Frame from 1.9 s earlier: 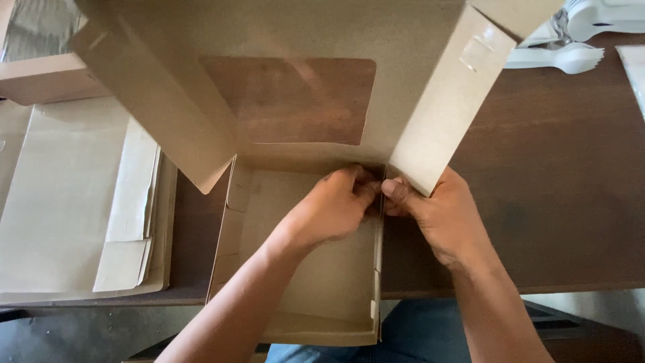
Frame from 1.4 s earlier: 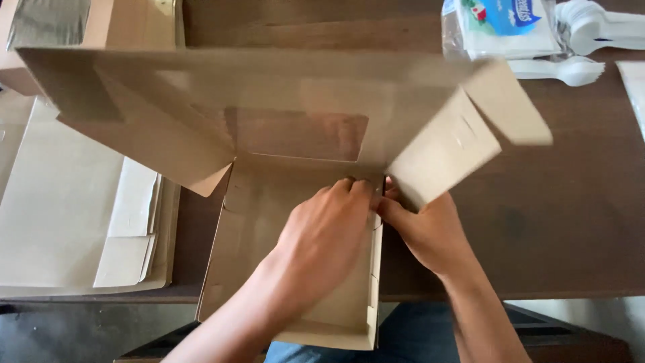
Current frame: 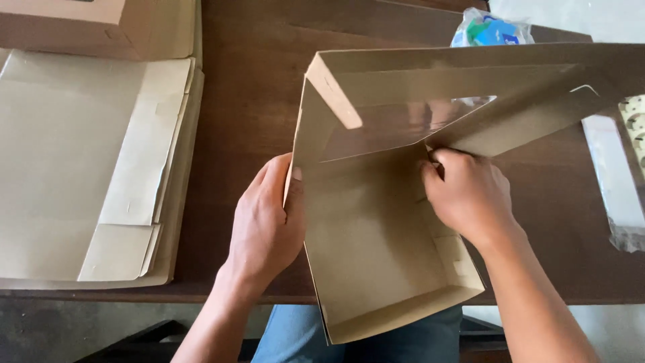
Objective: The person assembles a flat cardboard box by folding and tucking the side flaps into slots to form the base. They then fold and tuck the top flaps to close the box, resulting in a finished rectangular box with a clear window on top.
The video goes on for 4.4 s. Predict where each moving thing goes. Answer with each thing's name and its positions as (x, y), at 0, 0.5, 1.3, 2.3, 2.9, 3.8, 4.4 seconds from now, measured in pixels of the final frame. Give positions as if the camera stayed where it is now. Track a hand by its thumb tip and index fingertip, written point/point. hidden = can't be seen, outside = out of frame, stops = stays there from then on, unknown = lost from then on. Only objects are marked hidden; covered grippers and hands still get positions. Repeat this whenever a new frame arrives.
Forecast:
brown cardboard box with clear window: (383, 171) (385, 168) (384, 171) (384, 171) (383, 172) (401, 170) (417, 171)
left hand: (297, 172)/(306, 163) (298, 173)/(307, 160) (293, 174)/(301, 183) (298, 172)/(302, 187) (293, 174)/(303, 182) (308, 149)/(275, 82) (313, 153)/(318, 100)
right hand: (432, 165)/(442, 189) (430, 166)/(442, 180) (438, 167)/(442, 182) (436, 177)/(440, 184) (432, 186)/(440, 182) (431, 160)/(445, 192) (461, 210)/(458, 197)

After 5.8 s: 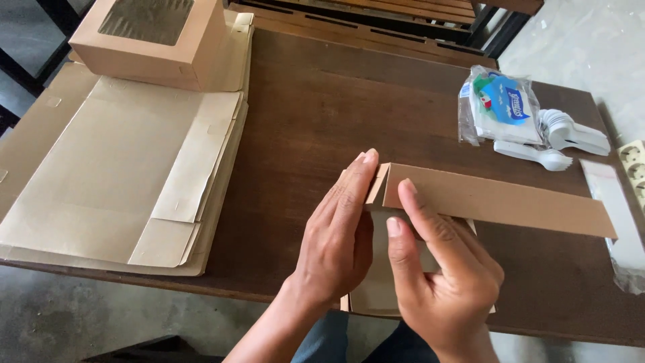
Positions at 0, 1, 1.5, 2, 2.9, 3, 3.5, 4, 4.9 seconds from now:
brown cardboard box with clear window: (443, 202) (424, 186) (436, 189) (437, 187) (441, 192) (439, 192) (437, 191) (438, 192) (430, 192)
left hand: (355, 206)/(369, 163) (378, 221)/(383, 195) (395, 224)/(399, 196) (395, 212)/(402, 198) (400, 215)/(408, 203) (402, 211)/(406, 202) (403, 211)/(405, 200) (407, 217)/(403, 203) (391, 214)/(398, 210)
right hand: (399, 220)/(407, 190) (414, 223)/(439, 192) (459, 234)/(478, 186) (440, 236)/(473, 190) (428, 225)/(463, 199) (426, 226)/(460, 199) (422, 232)/(454, 207) (422, 234)/(450, 211) (419, 230)/(449, 211)

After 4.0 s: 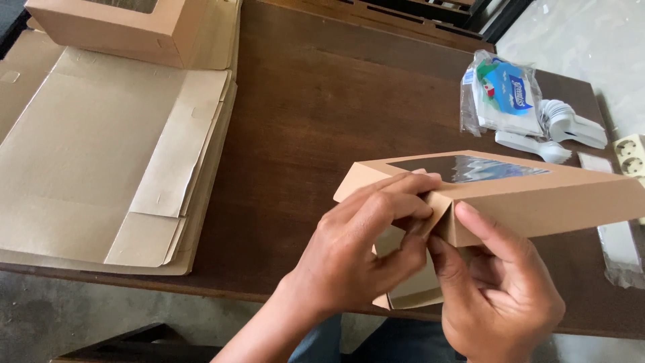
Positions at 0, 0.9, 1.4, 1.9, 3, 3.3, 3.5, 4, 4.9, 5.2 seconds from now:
brown cardboard box with clear window: (459, 194) (449, 193) (449, 193) (466, 190) (457, 142) (463, 153) (462, 145) (460, 161) (452, 172) (442, 172)
left hand: (425, 223)/(423, 208) (409, 220)/(416, 215) (409, 226)/(421, 220) (418, 223)/(418, 219) (427, 151)/(423, 141) (448, 171)/(450, 121) (442, 165)/(441, 110) (440, 186)/(437, 131) (388, 179)/(430, 139) (377, 183)/(414, 130)
right hand: (434, 237)/(467, 213) (430, 232)/(465, 213) (429, 233)/(462, 213) (463, 235)/(458, 205) (428, 146)/(468, 109) (436, 153)/(551, 110) (456, 159)/(546, 151) (418, 170)/(416, 185) (411, 173)/(416, 177) (403, 172)/(421, 162)

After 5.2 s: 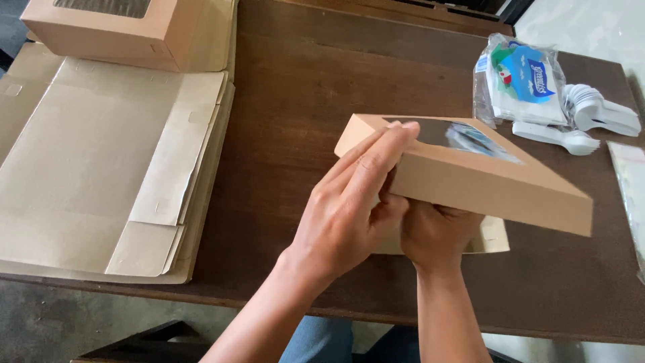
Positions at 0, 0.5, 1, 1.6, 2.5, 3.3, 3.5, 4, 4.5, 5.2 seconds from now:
brown cardboard box with clear window: (443, 176) (446, 172) (448, 165) (430, 148) (435, 137) (410, 130) (408, 130) (388, 132) (380, 125) (388, 132)
left hand: (372, 190)/(408, 133) (365, 144)/(402, 100) (349, 124)/(396, 64) (354, 77)/(358, 41) (359, 66)/(362, 11) (525, 157)/(519, 160) (520, 171)/(512, 169) (482, 174)/(478, 183) (472, 174)/(468, 179) (485, 176)/(486, 176)
right hand: (403, 175)/(422, 164) (411, 215)/(397, 199) (545, 228)/outside (634, 145)/(609, 149) (597, 144)/(595, 142) (553, 175)/(559, 150) (553, 175)/(582, 129) (496, 188)/(530, 136) (487, 177)/(528, 139) (506, 180)/(518, 178)

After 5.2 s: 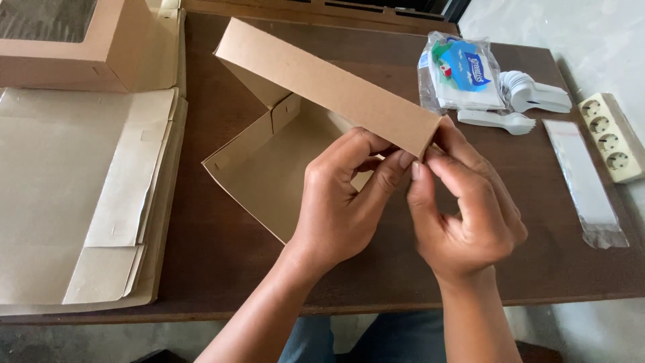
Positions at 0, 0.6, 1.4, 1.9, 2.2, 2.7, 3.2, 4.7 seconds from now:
brown cardboard box with clear window: (314, 126) (315, 124) (316, 125) (312, 123) (319, 119) (319, 121) (319, 121) (346, 165)
left hand: (403, 157)/(405, 157) (414, 163)/(411, 159) (416, 167)/(414, 156) (394, 171)/(396, 176) (385, 182)/(397, 164) (393, 178)/(398, 167) (398, 188)/(398, 185) (447, 165)/(449, 162)
right hand: (421, 159)/(431, 156) (441, 165)/(437, 151) (427, 164)/(435, 155) (433, 176)/(451, 135) (428, 159)/(440, 129) (418, 165)/(435, 141) (433, 164)/(438, 159) (515, 159)/(522, 152)

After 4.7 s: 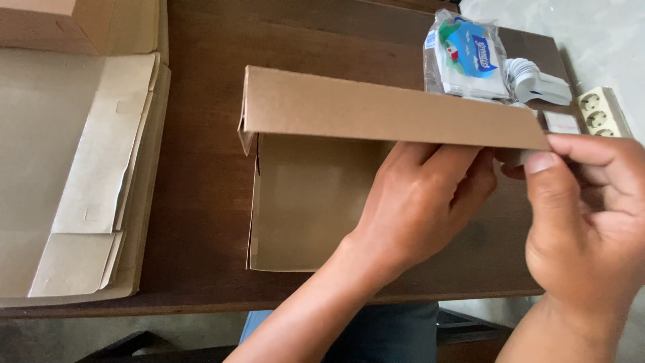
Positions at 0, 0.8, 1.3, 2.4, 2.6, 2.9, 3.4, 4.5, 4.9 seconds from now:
brown cardboard box with clear window: (358, 151) (352, 167) (350, 166) (347, 161) (346, 160) (347, 164) (345, 159) (342, 143) (344, 147)
left hand: (478, 157)/(482, 155) (480, 156)/(482, 148) (467, 139)/(474, 143) (468, 142)/(483, 144) (469, 148)/(487, 147) (470, 146)/(478, 142) (470, 148)/(476, 143) (479, 153)/(479, 157) (480, 171)/(480, 160)
right hand: (545, 154)/(552, 146) (532, 146)/(543, 136) (528, 142)/(536, 132) (529, 145)/(538, 136) (526, 148)/(534, 140) (524, 151)/(532, 144) (524, 150)/(527, 141) (526, 159)/(539, 140) (522, 157)/(528, 150)

